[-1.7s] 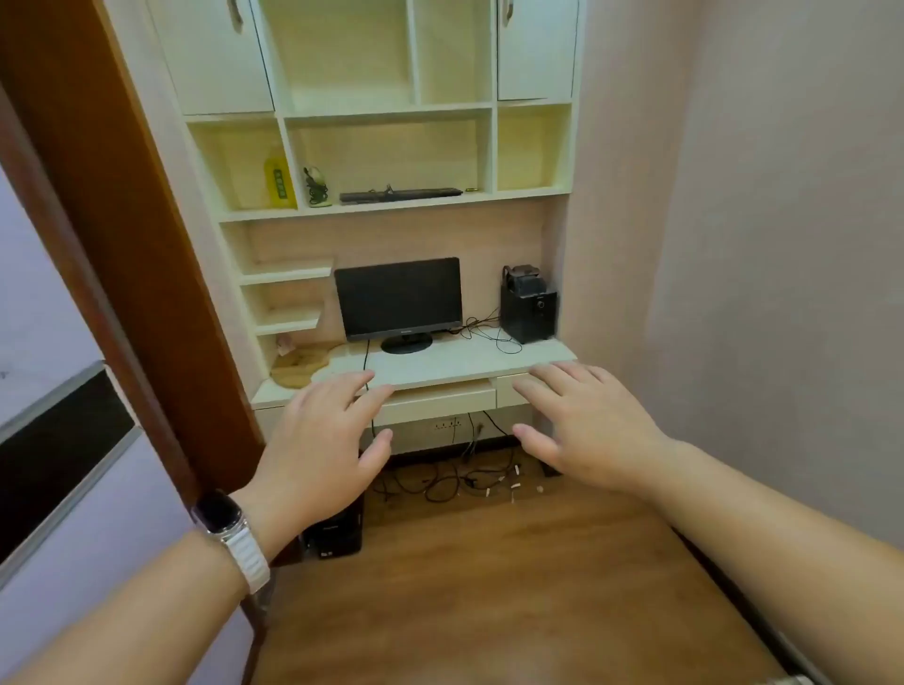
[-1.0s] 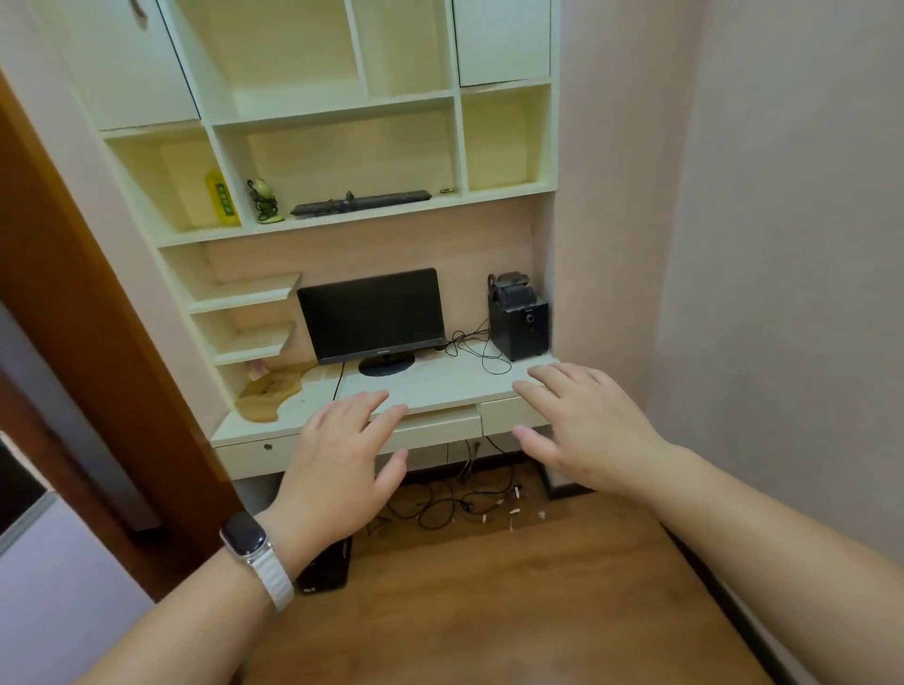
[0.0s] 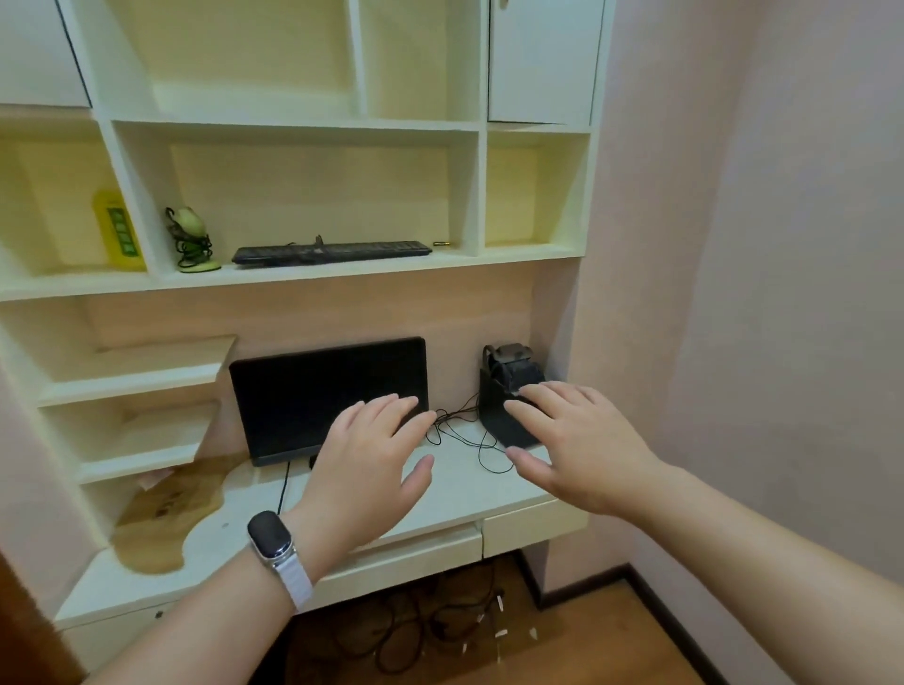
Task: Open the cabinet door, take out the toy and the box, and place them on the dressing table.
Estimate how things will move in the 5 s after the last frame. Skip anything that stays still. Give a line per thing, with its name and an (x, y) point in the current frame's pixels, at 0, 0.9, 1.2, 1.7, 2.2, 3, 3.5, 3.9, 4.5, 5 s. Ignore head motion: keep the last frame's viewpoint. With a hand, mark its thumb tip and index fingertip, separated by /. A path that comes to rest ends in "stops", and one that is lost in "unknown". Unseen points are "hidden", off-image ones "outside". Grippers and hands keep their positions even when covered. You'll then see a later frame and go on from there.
white cabinet door: (544, 59) (544, 59) (544, 59) (544, 59) (544, 59) (560, 2) outside outside outside (665, 9)
left hand: (425, 460)/(425, 420) (501, 289)/(492, 269) (498, 247)/(489, 231) (483, 170)/(480, 148) (482, 148)/(477, 120) (483, 151)/(477, 121) (504, 160)/(495, 130) (503, 162)/(493, 131) (512, 148)/(503, 126) (535, 107)/(522, 109)
right hand: (514, 450)/(517, 412) (554, 289)/(548, 274) (543, 249)/(538, 237) (512, 164)/(513, 140) (496, 125)/(488, 97) (516, 112)/(512, 99) (577, 101)/(577, 92) (643, 98)/(648, 99) (638, 113)/(646, 107) (549, 90)/(548, 77)

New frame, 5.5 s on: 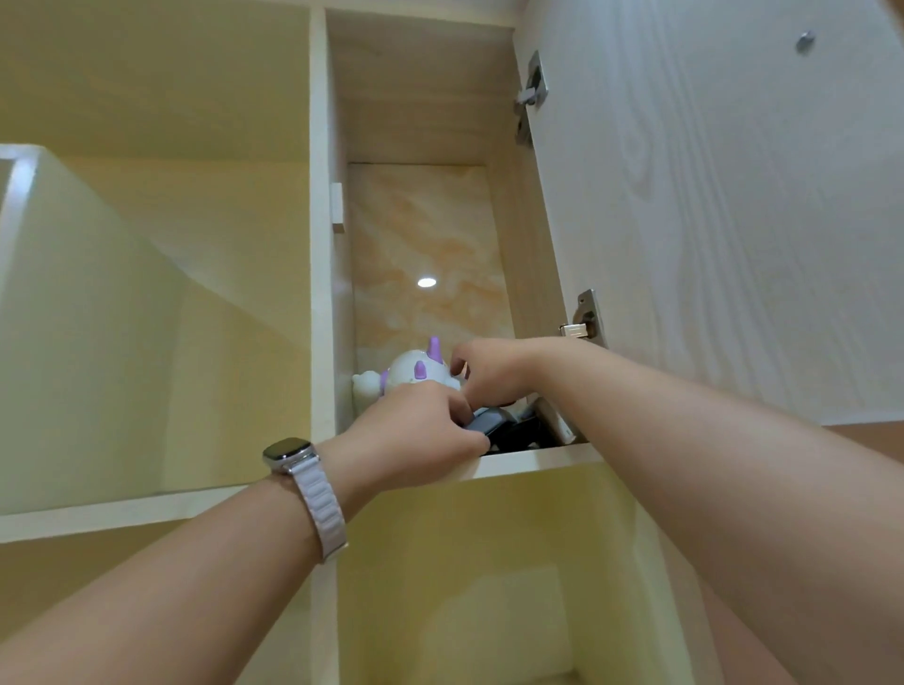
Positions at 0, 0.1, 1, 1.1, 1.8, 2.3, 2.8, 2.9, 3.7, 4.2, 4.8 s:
white and purple toy bubble gun: (421, 373) (422, 371) (482, 263) (485, 266) (706, 277) (805, 529) hidden hidden hidden hidden hidden
light blue box: (487, 421) (488, 424) (500, 403) (496, 396) (465, 409) (376, 562) outside outside hidden hidden hidden
left hand: (484, 432)/(474, 448) (482, 434)/(473, 447) (500, 405)/(480, 421) (498, 387)/(475, 406) (453, 440)/(422, 416) (355, 629)/(276, 680) outside outside unknown
right hand: (459, 410)/(464, 388) (470, 405)/(466, 395) (494, 326)/(498, 311) (489, 329)/(494, 306) (657, 383)/(718, 429) (743, 656)/outside unknown

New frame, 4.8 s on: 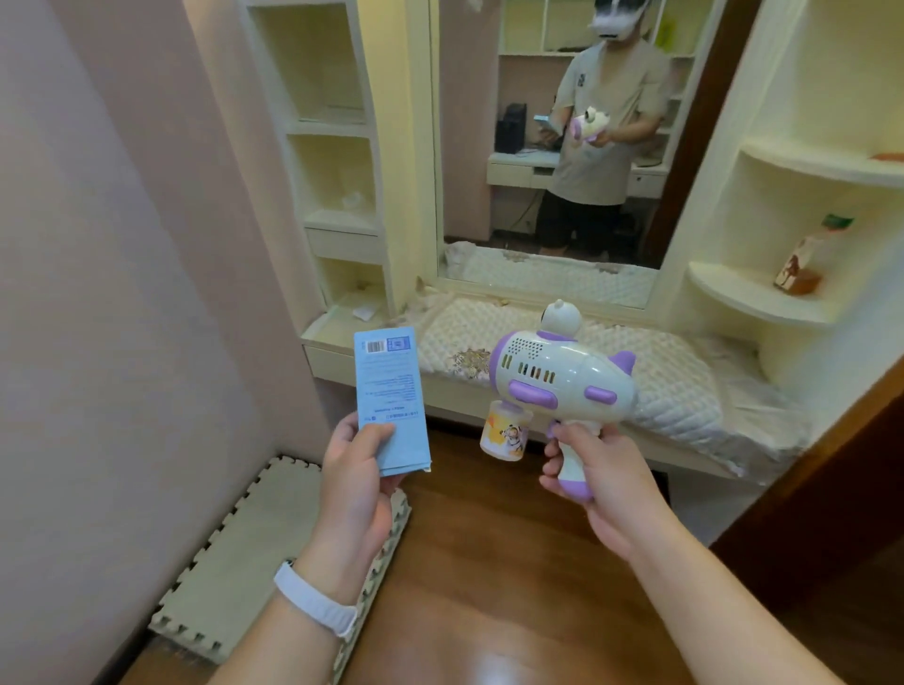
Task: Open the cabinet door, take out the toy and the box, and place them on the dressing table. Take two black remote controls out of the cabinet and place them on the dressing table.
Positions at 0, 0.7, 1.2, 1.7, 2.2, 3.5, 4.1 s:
white and purple toy bubble gun: (561, 381) (497, 301) (516, 258) (507, 271) (480, 278) (478, 286) (478, 286)
light blue box: (391, 400) (382, 307) (432, 257) (437, 270) (437, 290) stops
left hand: (391, 428)/(384, 406) (380, 323)/(378, 312) (429, 270)/(429, 263) (433, 280)/(432, 274) (435, 298)/(435, 293) (444, 292)/(434, 286) (423, 299)/(408, 296)
right hand: (548, 429)/(548, 423) (488, 329)/(489, 331) (512, 277)/(510, 281) (503, 288)/(503, 291) (480, 295)/(480, 293) (495, 286)/(496, 288) (453, 278)/(442, 278)

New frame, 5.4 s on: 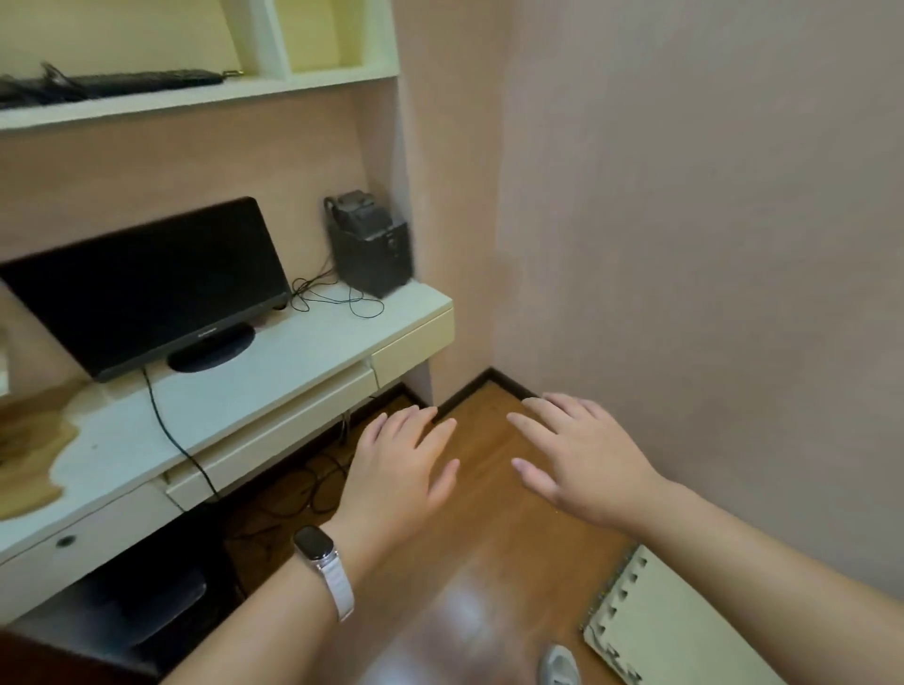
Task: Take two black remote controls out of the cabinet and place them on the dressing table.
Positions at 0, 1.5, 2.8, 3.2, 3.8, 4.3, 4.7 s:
left hand: (449, 464)/(445, 429) (338, 195)/(331, 179) outside outside outside outside outside
right hand: (516, 460)/(518, 421) (384, 181)/(386, 172) outside outside outside outside outside

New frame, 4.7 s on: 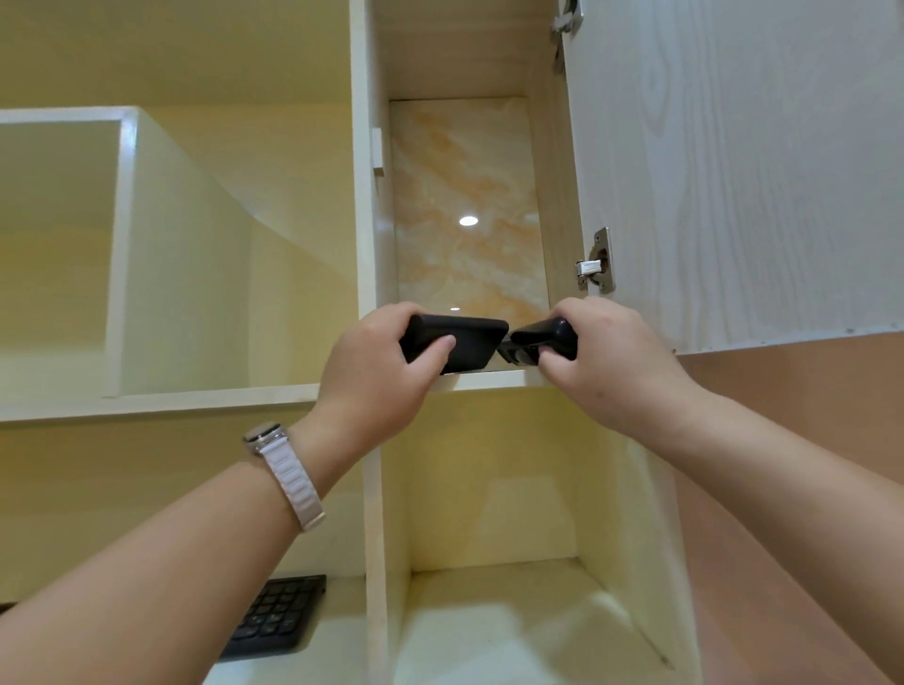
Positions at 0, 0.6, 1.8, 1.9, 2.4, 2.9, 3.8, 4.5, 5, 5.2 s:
flat rectangular black remote: (455, 343) (454, 330) outside outside hidden hidden hidden hidden hidden hidden
glossy rounded black remote: (541, 340) (551, 343) outside outside hidden hidden hidden hidden hidden hidden
left hand: (445, 334)/(436, 328) (438, 355)/(431, 331) outside outside unknown
right hand: (543, 340)/(551, 338) (574, 378)/(580, 360) outside outside unknown

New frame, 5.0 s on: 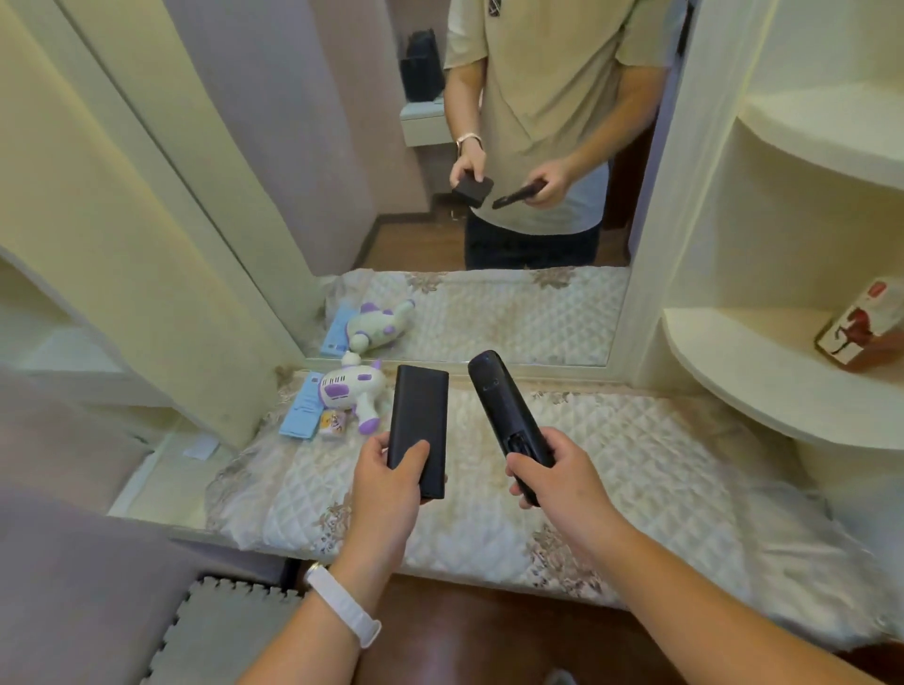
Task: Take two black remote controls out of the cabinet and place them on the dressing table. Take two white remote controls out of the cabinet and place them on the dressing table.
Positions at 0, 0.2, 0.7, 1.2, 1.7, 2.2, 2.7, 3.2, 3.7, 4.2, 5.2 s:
glossy rounded black remote: (510, 424) (505, 426) (494, 432) (485, 444) (478, 438) (464, 423) (464, 423) (464, 423) hidden hidden hidden
left hand: (420, 441)/(411, 437) (417, 424)/(408, 421) (418, 409)/(412, 410) (420, 412)/(418, 407) (423, 421)/(410, 405) (408, 448)/(398, 434) (309, 540)/(290, 518) outside unknown
right hand: (510, 461)/(511, 445) (506, 446)/(507, 434) (477, 427)/(478, 417) (455, 423)/(459, 422) (455, 425)/(467, 426) (453, 427)/(457, 418) (361, 491)/(351, 468) outside unknown

